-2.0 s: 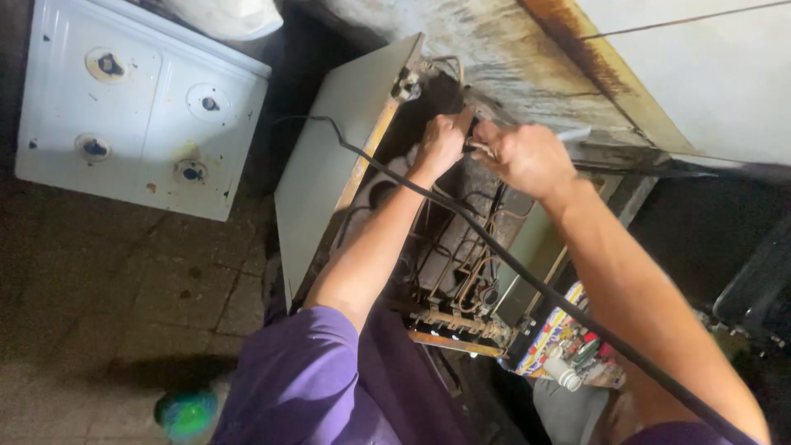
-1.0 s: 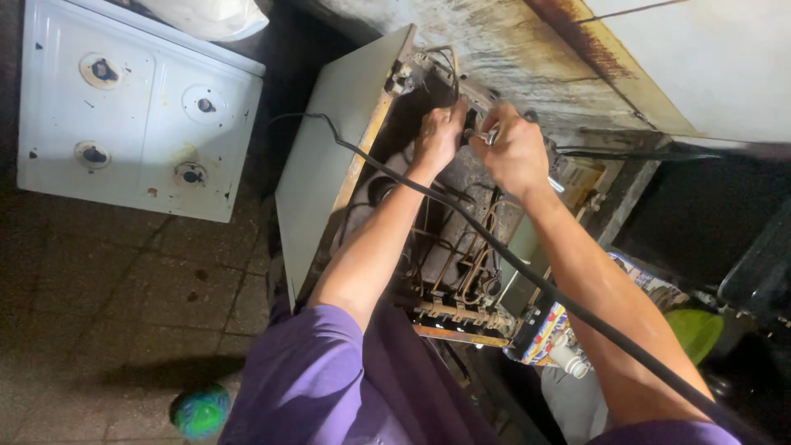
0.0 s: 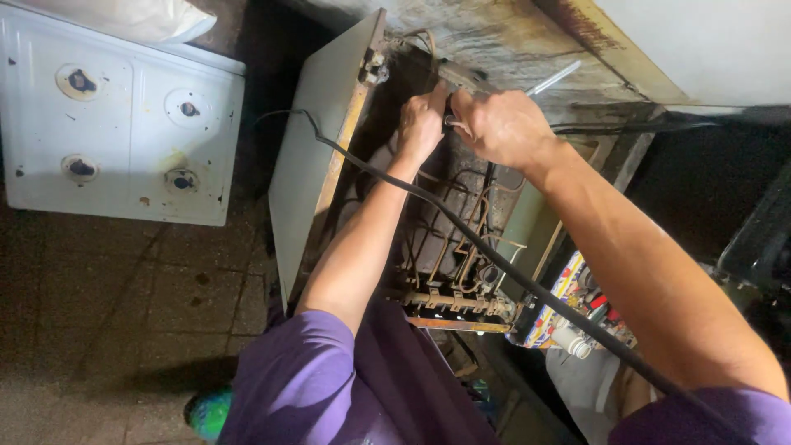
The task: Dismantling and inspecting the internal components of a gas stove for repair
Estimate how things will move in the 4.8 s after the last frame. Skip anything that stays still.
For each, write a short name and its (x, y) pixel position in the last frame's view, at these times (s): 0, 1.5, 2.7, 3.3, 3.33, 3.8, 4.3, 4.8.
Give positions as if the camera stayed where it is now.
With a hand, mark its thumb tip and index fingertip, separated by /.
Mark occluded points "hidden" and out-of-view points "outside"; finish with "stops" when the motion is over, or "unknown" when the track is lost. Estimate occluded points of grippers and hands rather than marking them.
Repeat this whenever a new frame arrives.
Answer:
L-shaped metal socket wrench: (526, 94) (528, 90) (540, 194) (475, 308) (471, 306) (462, 282) (459, 259) (454, 252)
left hand: (443, 81)/(437, 119) (444, 81)/(440, 118) (456, 84)/(459, 96) (439, 144)/(431, 135) (434, 158)/(427, 151) (388, 257)/(378, 239) (402, 231)/(401, 238) (403, 225)/(405, 239)
right hand: (457, 127)/(471, 112) (467, 119)/(472, 111) (526, 201)/(541, 189) (467, 314)/(477, 306) (465, 314)/(473, 304) (410, 294)/(425, 276) (409, 289)/(410, 271) (407, 288)/(418, 288)

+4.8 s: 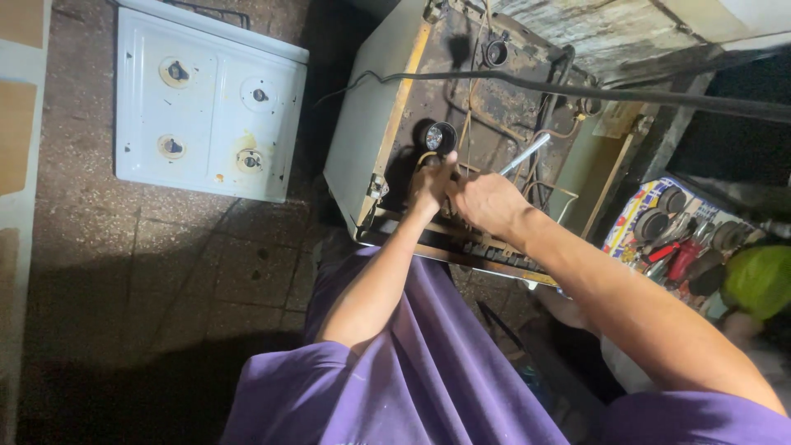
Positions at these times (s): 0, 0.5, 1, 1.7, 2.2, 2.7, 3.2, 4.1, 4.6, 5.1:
L-shaped metal socket wrench: (507, 169) (513, 186) (513, 204) (514, 203) (504, 226) (521, 209) (698, 301) (702, 293) hidden hidden
left hand: (456, 159)/(457, 180) (459, 160)/(457, 179) (455, 159)/(458, 175) (452, 158)/(456, 177) (451, 159)/(455, 180) (453, 153)/(463, 177) (459, 177)/(454, 169) (343, 344)/(343, 349) (377, 303)/(373, 301) (498, 113)/(484, 75)
right hand: (462, 206)/(472, 208) (452, 207)/(464, 191) (458, 205)/(469, 192) (457, 202)/(469, 191) (454, 203)/(466, 194) (464, 214)/(481, 197) (694, 293)/(706, 294) (669, 236)/(672, 239) (670, 229)/(680, 235) (624, 208)/(626, 205)

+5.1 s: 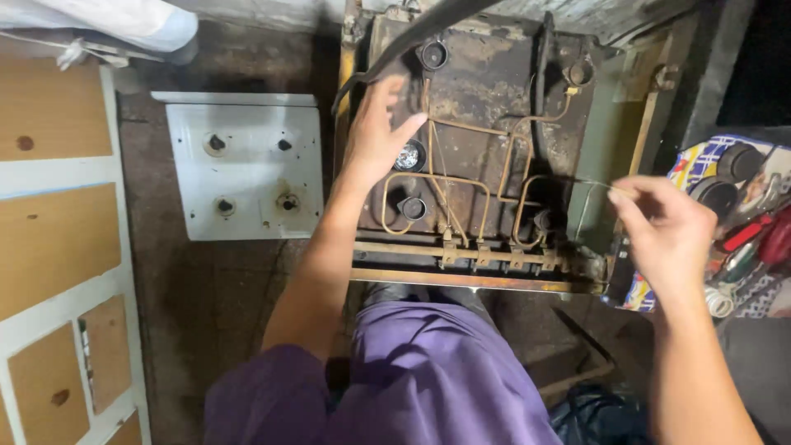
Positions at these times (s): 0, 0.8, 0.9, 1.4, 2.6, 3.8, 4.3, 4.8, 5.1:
thin cleaning wire: (591, 183) (443, 45) (443, 44) (441, 48) hidden hidden hidden hidden hidden
left hand: (422, 119)/(399, 83) (426, 75)/(427, 38) (426, 74)/(428, 39) (428, 76)/(430, 36) (424, 75)/(429, 50) (429, 75)/(418, 56) (426, 75)/(418, 48) (427, 74)/(421, 46) (426, 75)/(414, 62)
right hand: (616, 191)/(619, 187) (455, 46)/(449, 40) (455, 47)/(450, 40) (455, 46)/(449, 42) (429, 38)/(460, 52) (430, 31)/(447, 46) (430, 37)/(447, 48) (443, 50)/(452, 56) (492, 39)/(505, 40)

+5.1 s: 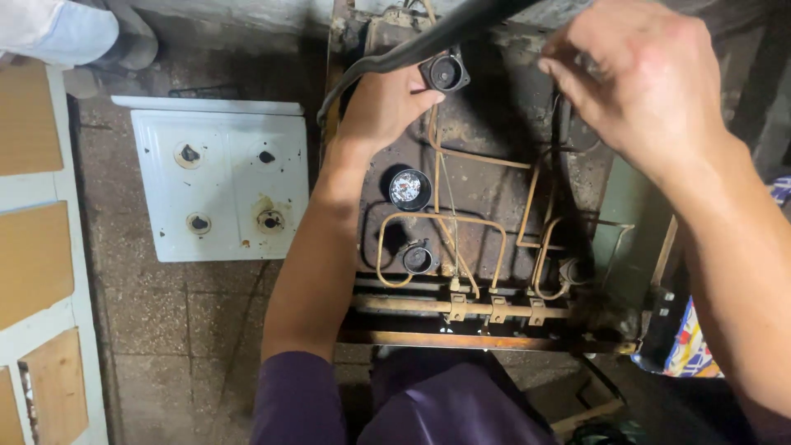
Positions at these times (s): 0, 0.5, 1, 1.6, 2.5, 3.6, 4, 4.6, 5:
thin cleaning wire: hidden (575, 166) (475, 85) (471, 76) (573, 197) (480, 66) (471, 59) stops
left hand: (445, 96)/(431, 79) (444, 99)/(445, 47) (443, 99)/(447, 52) (446, 96)/(449, 47) (445, 76)/(446, 61) (432, 60)/(454, 47) stops
right hand: (548, 60)/(568, 62) (594, 167)/(602, 165) (490, 87)/(493, 89) (489, 76)/(489, 84) (599, 209)/(599, 209) (498, 69)/(501, 62) (489, 60)/(490, 55) stops

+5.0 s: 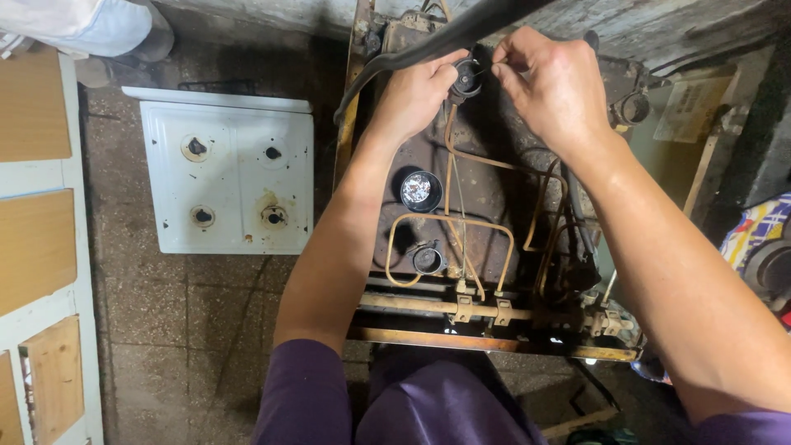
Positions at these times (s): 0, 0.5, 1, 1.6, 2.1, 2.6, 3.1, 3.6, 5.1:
thin cleaning wire: (483, 67) hidden hidden hidden (650, 368) hidden hidden hidden hidden
left hand: (448, 67)/(465, 52) (444, 68)/(463, 58) (441, 74)/(433, 85) (441, 68)/(455, 62) unknown
right hand: (502, 69)/(503, 63) (468, 75)/(496, 79) (463, 51)/(504, 80) (618, 108)/(646, 155) (675, 380)/(670, 390) (509, 420)/(493, 410) (507, 332)/(501, 327) (511, 328)/(508, 329) (522, 340)/(514, 340)

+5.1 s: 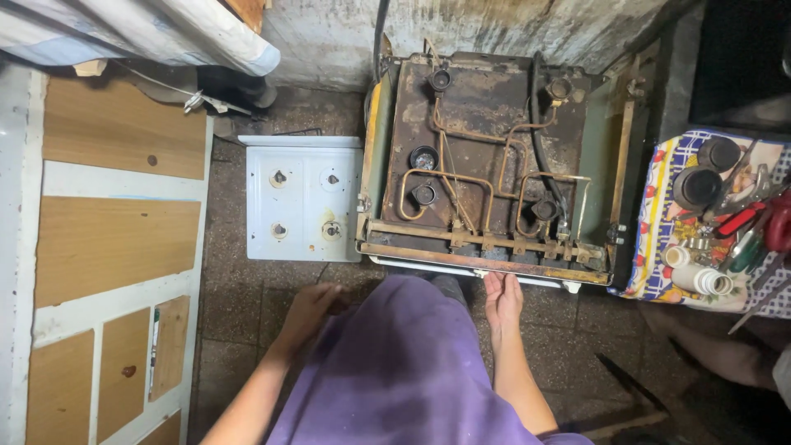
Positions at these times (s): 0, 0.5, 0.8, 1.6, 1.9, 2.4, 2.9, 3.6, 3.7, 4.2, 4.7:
left hand: (338, 281)/(347, 289) (347, 291)/(351, 293) (338, 286)/(349, 289) (377, 259)/(373, 253) (413, 215)/(408, 214) (424, 195)/(421, 196) stops
right hand: (511, 272)/(505, 273) (485, 272)/(478, 275) (489, 271)/(473, 273) (473, 274)/(476, 274) stops

